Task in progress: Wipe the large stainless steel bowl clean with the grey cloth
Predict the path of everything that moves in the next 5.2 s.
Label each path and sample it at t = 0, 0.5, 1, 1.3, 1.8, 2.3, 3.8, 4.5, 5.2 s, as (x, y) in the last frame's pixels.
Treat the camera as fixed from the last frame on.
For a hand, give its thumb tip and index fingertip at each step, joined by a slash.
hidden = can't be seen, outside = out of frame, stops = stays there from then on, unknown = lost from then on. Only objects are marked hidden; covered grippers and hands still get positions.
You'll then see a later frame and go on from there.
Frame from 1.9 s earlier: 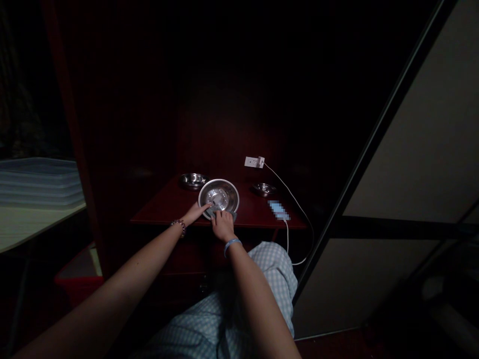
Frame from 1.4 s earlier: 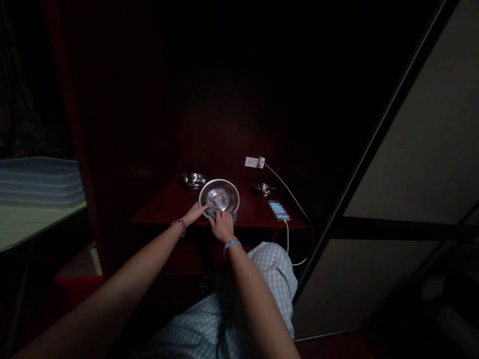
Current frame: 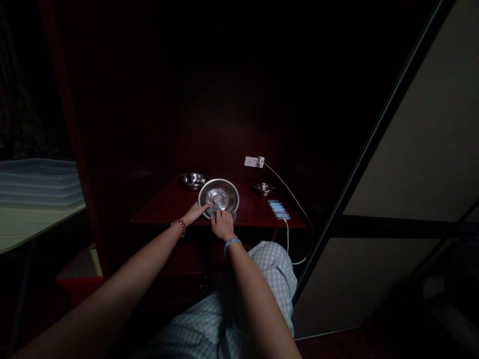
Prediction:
right hand: (212, 216)/(214, 212) (211, 215)/(215, 212) (215, 211)/(215, 213) (210, 214)/(214, 214) (214, 213)/(215, 213) (216, 210)/(217, 203) (216, 214)/(212, 202) (212, 217)/(210, 201) (219, 212)/(215, 201)

